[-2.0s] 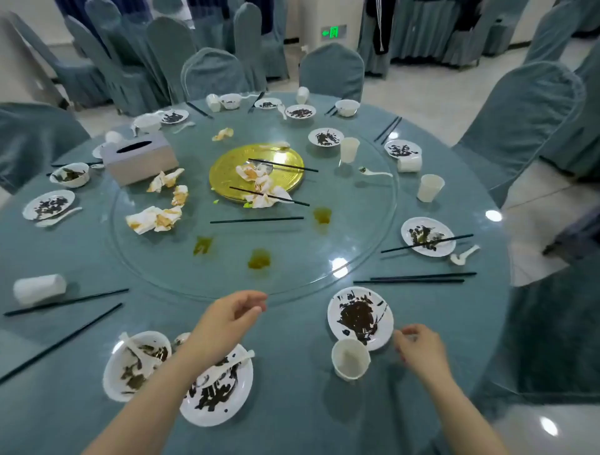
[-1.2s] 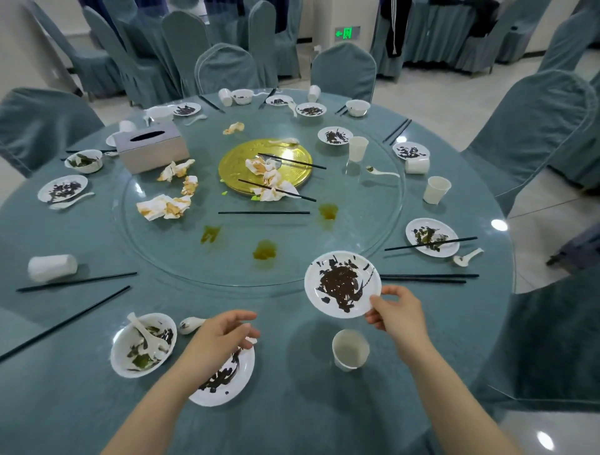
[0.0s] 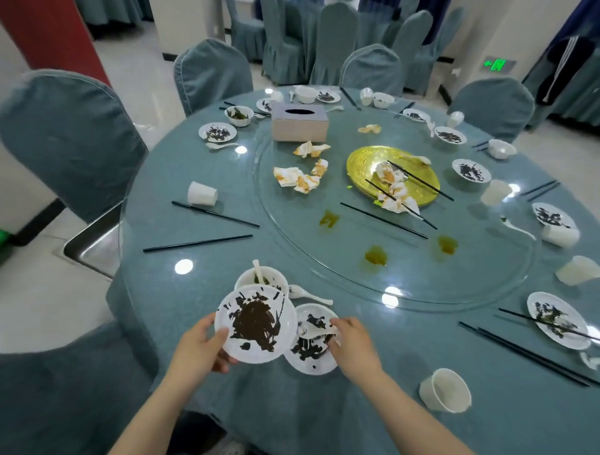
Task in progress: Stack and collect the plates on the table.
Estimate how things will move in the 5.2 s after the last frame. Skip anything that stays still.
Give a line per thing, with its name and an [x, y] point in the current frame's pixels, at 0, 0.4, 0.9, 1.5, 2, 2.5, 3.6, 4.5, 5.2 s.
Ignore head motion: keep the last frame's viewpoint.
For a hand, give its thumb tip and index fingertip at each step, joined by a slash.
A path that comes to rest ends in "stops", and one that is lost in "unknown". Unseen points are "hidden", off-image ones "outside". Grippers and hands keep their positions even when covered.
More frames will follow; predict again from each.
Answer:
white plate with a large dark sauce patch: [256, 324] [222, 314] [210, 303] [215, 294] [239, 293] [270, 297] hidden hidden hidden
white plate with dark sauce swirls: [313, 340] [313, 340] [313, 340] [313, 340] [322, 343] [341, 312] outside hidden hidden
white ceramic spoon: [316, 330] [315, 323] [304, 296] stops
left hand: [224, 330]/[227, 314] [189, 325]/[191, 309] [180, 312]/[183, 298] [188, 301]/[189, 288] [209, 297]/[211, 285] [242, 296]/[251, 285] [453, 435]/[479, 433] unknown
right hand: [333, 338]/[330, 319] [329, 326]/[326, 330] [314, 298]/[306, 296] [318, 293]/[320, 288] [349, 332]/[352, 338] [375, 321]/[376, 322] outside unknown

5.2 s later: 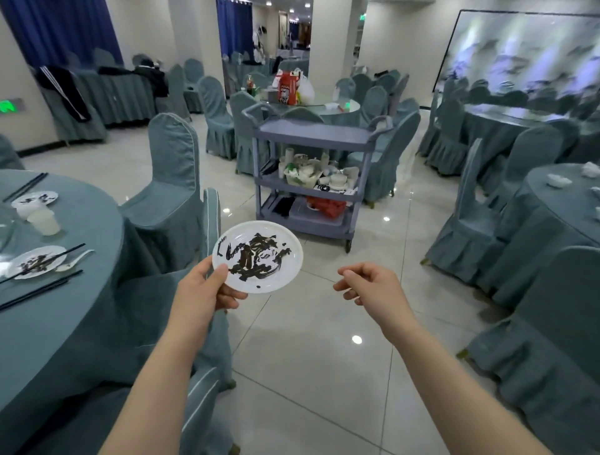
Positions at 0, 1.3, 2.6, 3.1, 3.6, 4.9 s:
white plate with dark sauce swirls: [258, 256] [211, 155] [104, 152] [64, 158] [20, 177] [10, 192]
white plate with dark sauce blotches: [35, 199] [35, 199] [35, 199] [35, 199] [35, 199] outside
left hand: [224, 268]/[234, 259] [198, 164]/[203, 159] [106, 150]/[104, 146] [74, 152]/[70, 149] [32, 168]/[23, 168] [14, 181]/[7, 182]
right hand: [346, 271]/[339, 272] [264, 152]/[262, 155] [136, 140]/[136, 142] [95, 151]/[94, 152] [68, 172]/[63, 175] [7, 165]/outside

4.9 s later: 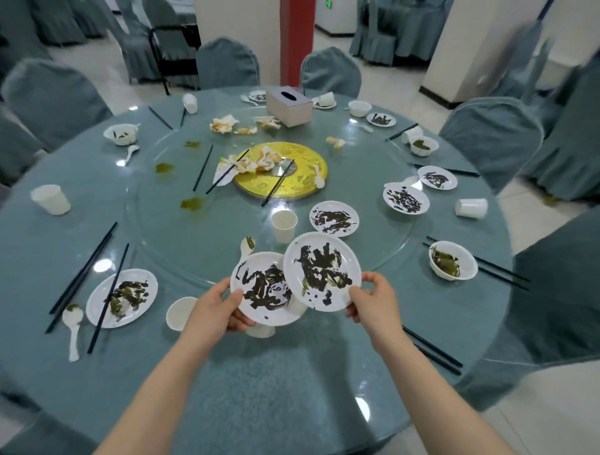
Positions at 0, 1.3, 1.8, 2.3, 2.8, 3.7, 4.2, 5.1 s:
white plate with dark sauce blotches: [322, 271] [85, 281] [34, 299] [47, 289] [120, 259] [236, 211] hidden hidden
white plate with green and dark sauce: [122, 298] [122, 298] [120, 296] [133, 281] [179, 239] [269, 230] [281, 241] [300, 204]
left hand: [239, 288]/[247, 280] [35, 304]/[41, 286] outside outside/[5, 297] [76, 276]/[88, 262] [228, 230]/[237, 223] [252, 252]/[252, 232] [285, 213]/[280, 201]
right hand: [354, 294]/[354, 281] [144, 274]/[141, 273] [146, 294]/[154, 294] [160, 267]/[156, 272] [214, 236]/[205, 241] [297, 222]/[290, 222] [318, 230]/[318, 241] [350, 217]/[360, 217]

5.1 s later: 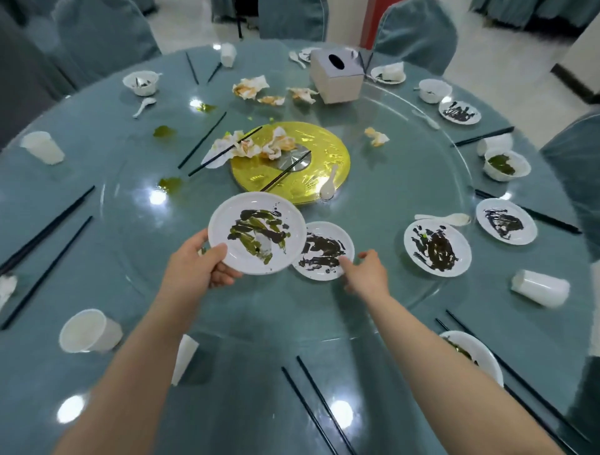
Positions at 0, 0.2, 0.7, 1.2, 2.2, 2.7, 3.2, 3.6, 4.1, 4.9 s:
white plate with green and dark sauce: [257, 233] [259, 241] [325, 252] [389, 253] [392, 304] [524, 365] hidden hidden hidden hidden
white plate with dark sauce streaks: [323, 250] [324, 253] [420, 263] [443, 246] [496, 338] [587, 385] outside outside outside outside
left hand: [223, 246]/[223, 227] [225, 257]/[225, 236] [290, 261]/[292, 246] [362, 269]/[358, 251] [363, 315]/[359, 293] [487, 359]/[498, 336] outside outside outside outside
right hand: [340, 256]/[357, 258] [345, 264]/[353, 257] [449, 285]/[456, 277] [472, 257]/[476, 253] [528, 364]/[533, 355] outside outside unknown

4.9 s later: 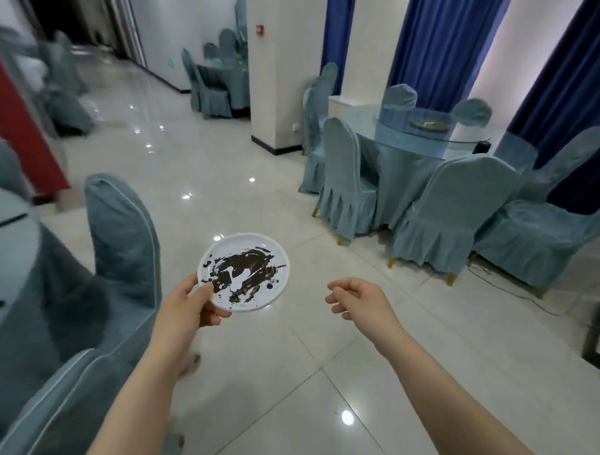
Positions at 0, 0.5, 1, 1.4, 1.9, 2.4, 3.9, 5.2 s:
white plate with dark sauce streaks: [244, 272] [94, 249] outside outside outside outside [112, 128] hidden
white plate with dark smear and green spot: outside outside outside outside outside outside [125, 128] outside
left hand: [208, 288]/[220, 277] [55, 280]/[59, 262] outside outside outside outside [117, 134]/[112, 124] outside
right hand: [336, 290]/[328, 288] [206, 237]/[198, 239] [72, 241]/[64, 244] outside outside outside [133, 120]/[128, 118] [1, 134]/outside

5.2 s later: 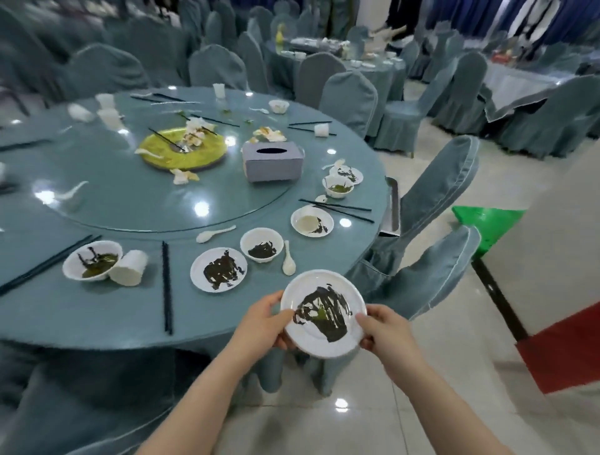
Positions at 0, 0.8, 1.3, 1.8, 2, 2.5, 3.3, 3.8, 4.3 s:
white plate with dark smear and green spot: [323, 313] [213, 274] [222, 268] [193, 243] [198, 228] [205, 210] [211, 217] [230, 218] [236, 229]
white paper cup: [307, 220] [307, 220] [307, 220] [307, 220] [307, 217] [301, 209] [262, 186] stops
left hand: [293, 310]/[297, 292] [191, 283]/[188, 274] [202, 280]/[199, 280] [170, 257]/[168, 251] [176, 242]/[175, 234] [186, 220]/[185, 214] [194, 227]/[193, 221] [208, 226]/[208, 219] [207, 236]/[210, 224]
right hand: [357, 316]/[354, 312] [282, 247]/[280, 249] [288, 236]/[285, 236] [312, 226]/[317, 220] [314, 224]/[322, 207] [311, 203]/[305, 201] [303, 202]/[303, 201] [336, 238]/[338, 241] [337, 224]/[337, 223]

